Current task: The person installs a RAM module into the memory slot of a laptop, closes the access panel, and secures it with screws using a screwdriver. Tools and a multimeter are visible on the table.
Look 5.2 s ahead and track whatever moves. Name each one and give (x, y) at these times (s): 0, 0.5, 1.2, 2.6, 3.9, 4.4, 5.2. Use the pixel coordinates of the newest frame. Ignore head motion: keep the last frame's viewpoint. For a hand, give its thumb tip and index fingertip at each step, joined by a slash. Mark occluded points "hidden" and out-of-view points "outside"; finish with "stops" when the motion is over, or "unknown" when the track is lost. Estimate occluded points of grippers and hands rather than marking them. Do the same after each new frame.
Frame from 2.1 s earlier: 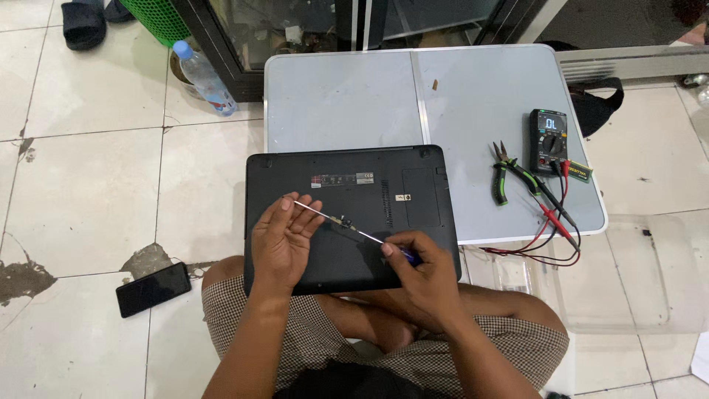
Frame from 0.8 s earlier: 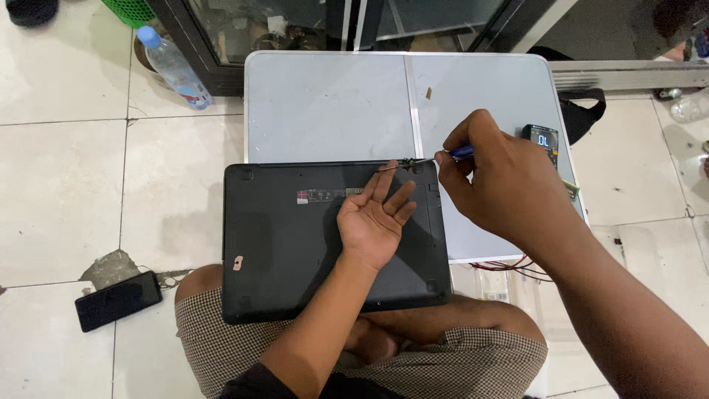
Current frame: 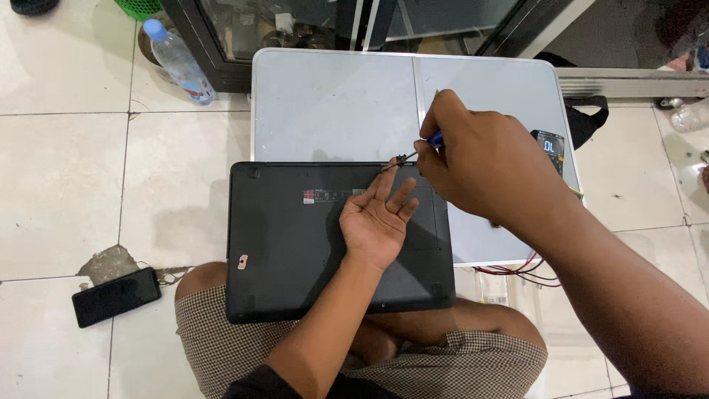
blue-handled screwdriver: (412, 154) (404, 151) (404, 155) (397, 158) (399, 151) (399, 149) (392, 155)
left hand: (371, 193)/(391, 167) (383, 206)/(400, 182) (299, 267)/(282, 232) (233, 252)/(230, 235) (242, 240)/(227, 211) (242, 240)/(231, 209) (255, 243)/(223, 208)
right hand: (429, 146)/(441, 132) (400, 140)/(442, 122) (402, 128)/(444, 117) (391, 127)/(435, 116) (389, 122)/(434, 117) (396, 118)/(431, 107) (397, 119)/(429, 102)

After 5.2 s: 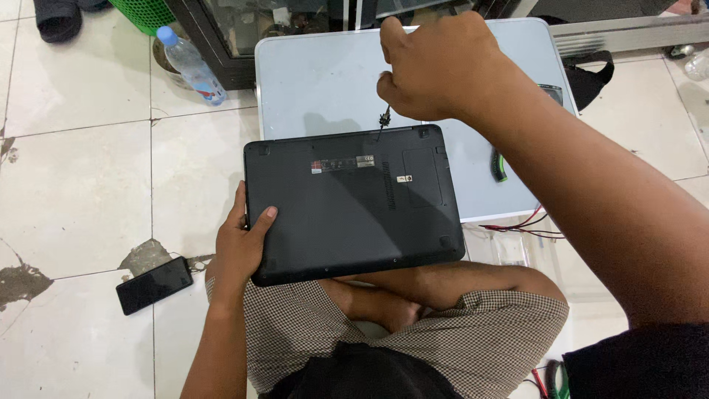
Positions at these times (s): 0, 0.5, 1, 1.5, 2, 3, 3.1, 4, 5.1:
blue-handled screwdriver: (388, 110) (394, 103) (387, 106) (379, 131) (374, 191) (373, 211) (372, 214) (390, 204) (381, 227)
left hand: (272, 207)/(241, 182) (272, 208)/(241, 182) (272, 209)/(242, 183) (276, 204)/(265, 191) (344, 188)/(345, 184) (338, 205)/(339, 217) (335, 206)/(335, 211) (270, 202)/(282, 213) (304, 202)/(313, 196)
right hand: (388, 73)/(417, 54) (389, 70)/(418, 55) (380, 79)/(409, 51) (426, 126)/(418, 116) (420, 211)/(418, 201) (421, 224)/(409, 225) (422, 223)/(409, 225) (431, 234)/(429, 221) (422, 250)/(418, 234)

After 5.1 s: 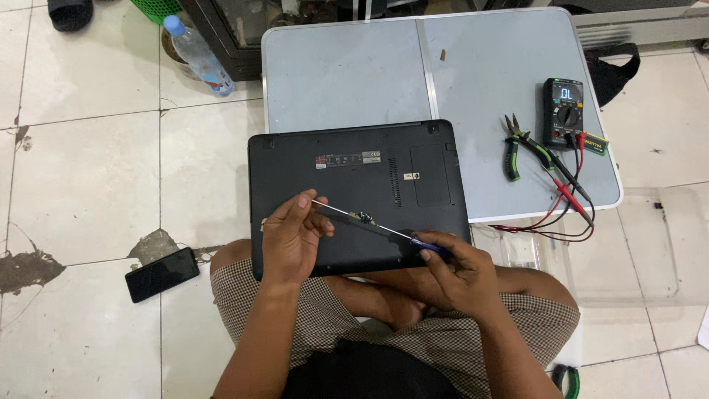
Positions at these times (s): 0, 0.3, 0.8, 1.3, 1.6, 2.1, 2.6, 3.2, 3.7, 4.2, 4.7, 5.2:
blue-handled screwdriver: (382, 227) (387, 209) (376, 137) (355, 121) (340, 114) (307, 104) (303, 109) (305, 114) (304, 119) (308, 117) (312, 107) (312, 111)
left hand: (304, 199)/(314, 193) (311, 173)/(319, 171) (329, 162)/(337, 141) (326, 158)/(333, 137) (324, 156)/(332, 136) (320, 186)/(333, 159) (247, 246)/(253, 230) (254, 238)/(262, 222) stops
right hand: (424, 251)/(420, 236) (430, 237)/(425, 221) (387, 135)/(395, 124) (361, 110)/(369, 100) (332, 96)/(346, 83) (307, 85)/(327, 62) (290, 93)/(303, 56) (298, 87)/(310, 59) (286, 93)/(321, 60) (288, 91)/(329, 70) (301, 82)/(328, 57) (306, 85)/(322, 52)

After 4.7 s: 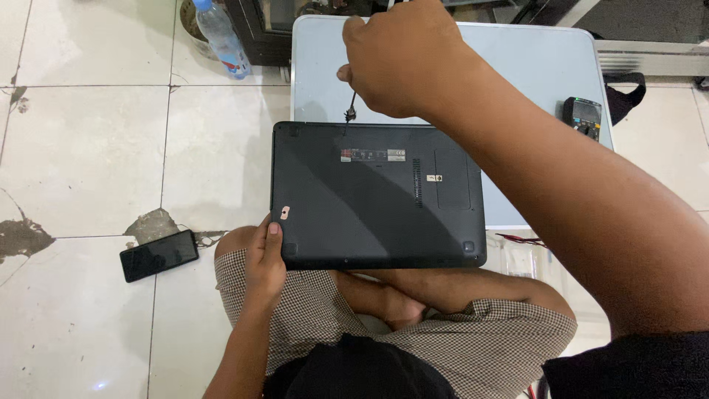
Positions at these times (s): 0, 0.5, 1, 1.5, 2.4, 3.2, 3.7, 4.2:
right hand: (347, 73)/(376, 51) (352, 76)/(370, 46) (340, 73)/(374, 60) (342, 84)/(369, 53) (333, 75)/(368, 56) (328, 78)/(373, 72) (340, 81)/(354, 54) (342, 70)/(368, 60)

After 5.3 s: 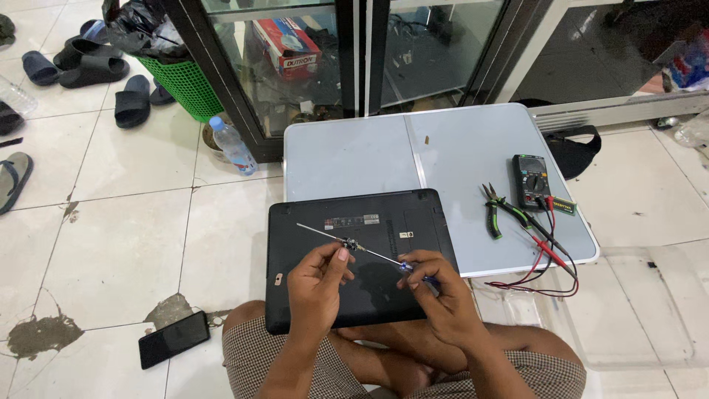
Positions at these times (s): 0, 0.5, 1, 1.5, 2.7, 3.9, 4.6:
blue-handled screwdriver: (369, 252) (372, 258) (370, 265) (377, 265) (374, 272) (368, 294) (436, 293)
left hand: (343, 253)/(348, 247) (346, 260)/(354, 253) (339, 250)/(352, 266) (338, 261)/(336, 257) (344, 266)/(343, 267) (297, 274)/(306, 267) (366, 274)/(380, 269)
right hand: (415, 280)/(412, 284) (426, 289)/(414, 298) (413, 296)/(408, 276) (419, 293)/(410, 273) (416, 294)/(405, 277) (409, 313)/(398, 295) (474, 313)/(477, 302)

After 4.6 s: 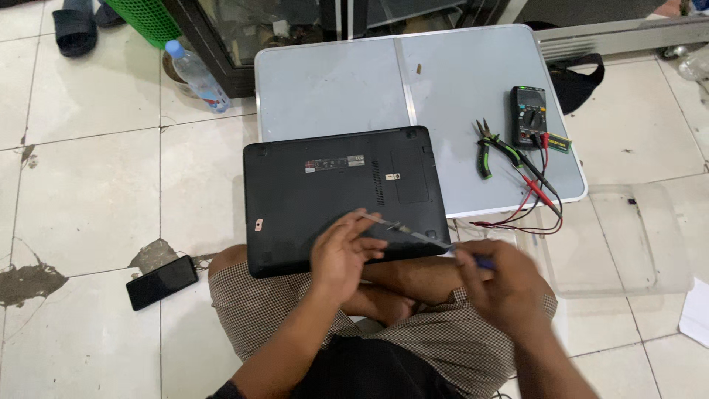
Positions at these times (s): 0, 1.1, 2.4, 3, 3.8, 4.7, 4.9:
blue-handled screwdriver: (423, 237) (474, 193) (467, 181) (466, 182) (464, 188) stops
left hand: (352, 220)/(366, 213) (434, 222)/(447, 204) (434, 227)/(448, 200) stops
right hand: (461, 257)/(464, 246) (497, 181)/(513, 174) (481, 164)/(496, 157) (481, 162)/(494, 157) (477, 176)/(496, 169) stops

